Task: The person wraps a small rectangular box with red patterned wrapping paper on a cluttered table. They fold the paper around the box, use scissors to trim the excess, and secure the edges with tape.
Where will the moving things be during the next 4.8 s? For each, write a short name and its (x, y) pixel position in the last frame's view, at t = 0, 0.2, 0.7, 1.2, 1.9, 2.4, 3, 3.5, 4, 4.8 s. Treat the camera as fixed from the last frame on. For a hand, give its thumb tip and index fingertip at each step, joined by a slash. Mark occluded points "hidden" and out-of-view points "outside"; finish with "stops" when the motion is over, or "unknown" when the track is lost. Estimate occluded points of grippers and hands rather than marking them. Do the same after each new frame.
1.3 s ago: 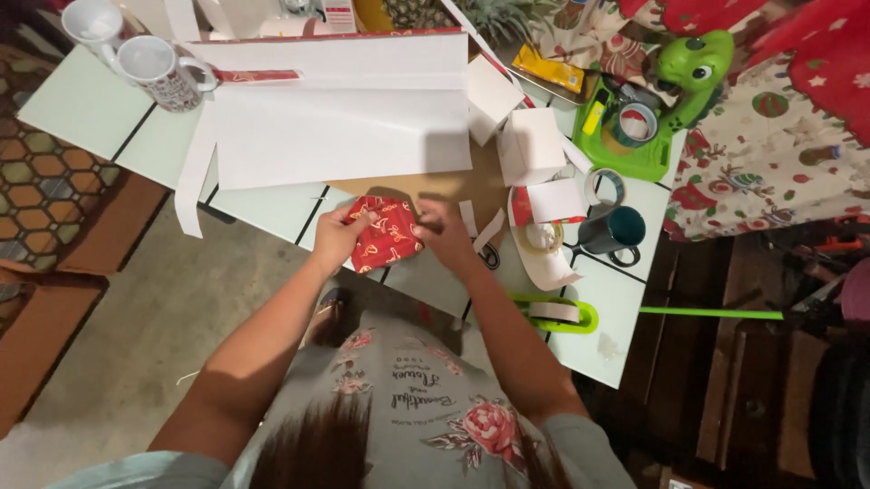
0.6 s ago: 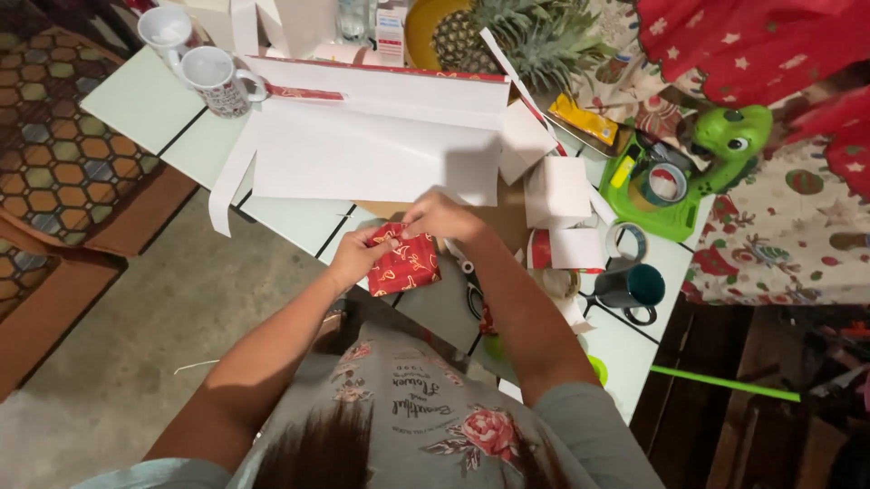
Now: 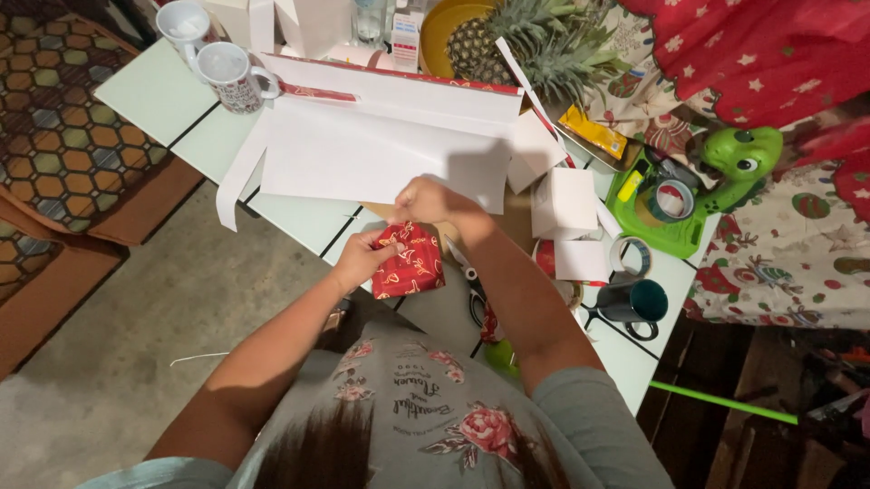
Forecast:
narrow strip of red wrapping paper: (489, 323) (489, 323) (489, 323) (489, 323) (489, 323) (489, 323) (484, 306) (465, 262) (428, 247) (452, 290)
scissors with black and white handles: (473, 285) (473, 285) (473, 285) (473, 285) (473, 285) (473, 285) (473, 285) (450, 252) (450, 263) (459, 291)
left hand: (407, 250)/(406, 243) (408, 249)/(405, 246) (399, 261)/(411, 248) (402, 298)/(417, 269) (410, 278)/(410, 272) (407, 270)/(408, 266) (406, 267)/(408, 263) (403, 262)/(408, 266) (429, 238)/(424, 245) (447, 211)/(428, 231)
right hand: (389, 221)/(390, 221) (378, 188)/(378, 193) (421, 249)/(414, 250) (416, 287)/(416, 273) (477, 360)/(478, 351) (528, 359)/(520, 353) (489, 345)/(482, 340) (465, 297)/(453, 299) (464, 273)/(458, 280) (427, 301)/(432, 306)

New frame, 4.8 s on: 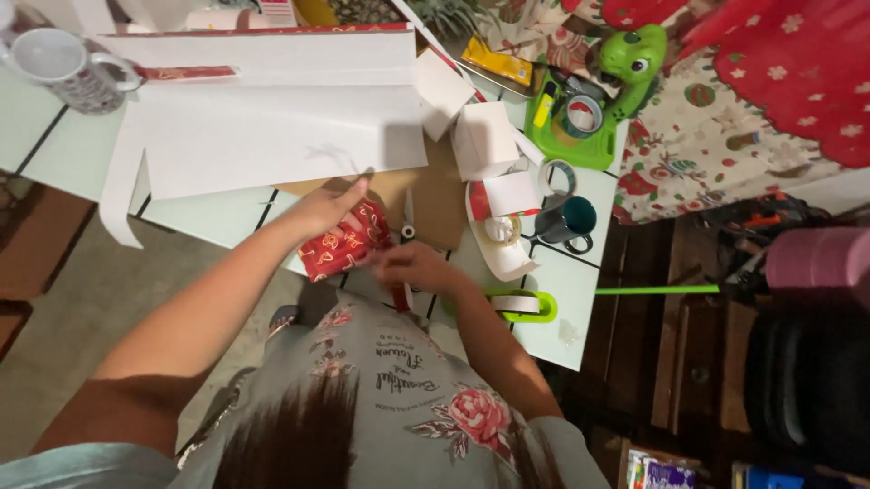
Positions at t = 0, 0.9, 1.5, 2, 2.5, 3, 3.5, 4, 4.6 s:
small box wrapped in red patterned paper: (345, 242) (346, 245) (350, 241) (353, 242) (352, 241) (345, 241) (350, 238) (322, 228) (244, 178)
narrow strip of red wrapping paper: (390, 258) (374, 229) (377, 232) (377, 232) (378, 233) (377, 229) (376, 226) (353, 207) (286, 108)
left hand: (368, 178)/(358, 204) (341, 242)/(334, 251) (337, 246)/(328, 250) (340, 247)/(332, 240) (333, 250)/(321, 241) (320, 251)/(314, 249) (354, 291)/(342, 221) (336, 249)/(305, 186) (229, 168)/(257, 172)
right hand: (371, 276)/(378, 280) (346, 245)/(356, 243) (348, 238)/(355, 243) (345, 245)/(361, 239) (359, 243)/(385, 237) (364, 244)/(383, 228) (368, 223)/(373, 228) (385, 274)/(381, 254) (150, 218)/(280, 146)

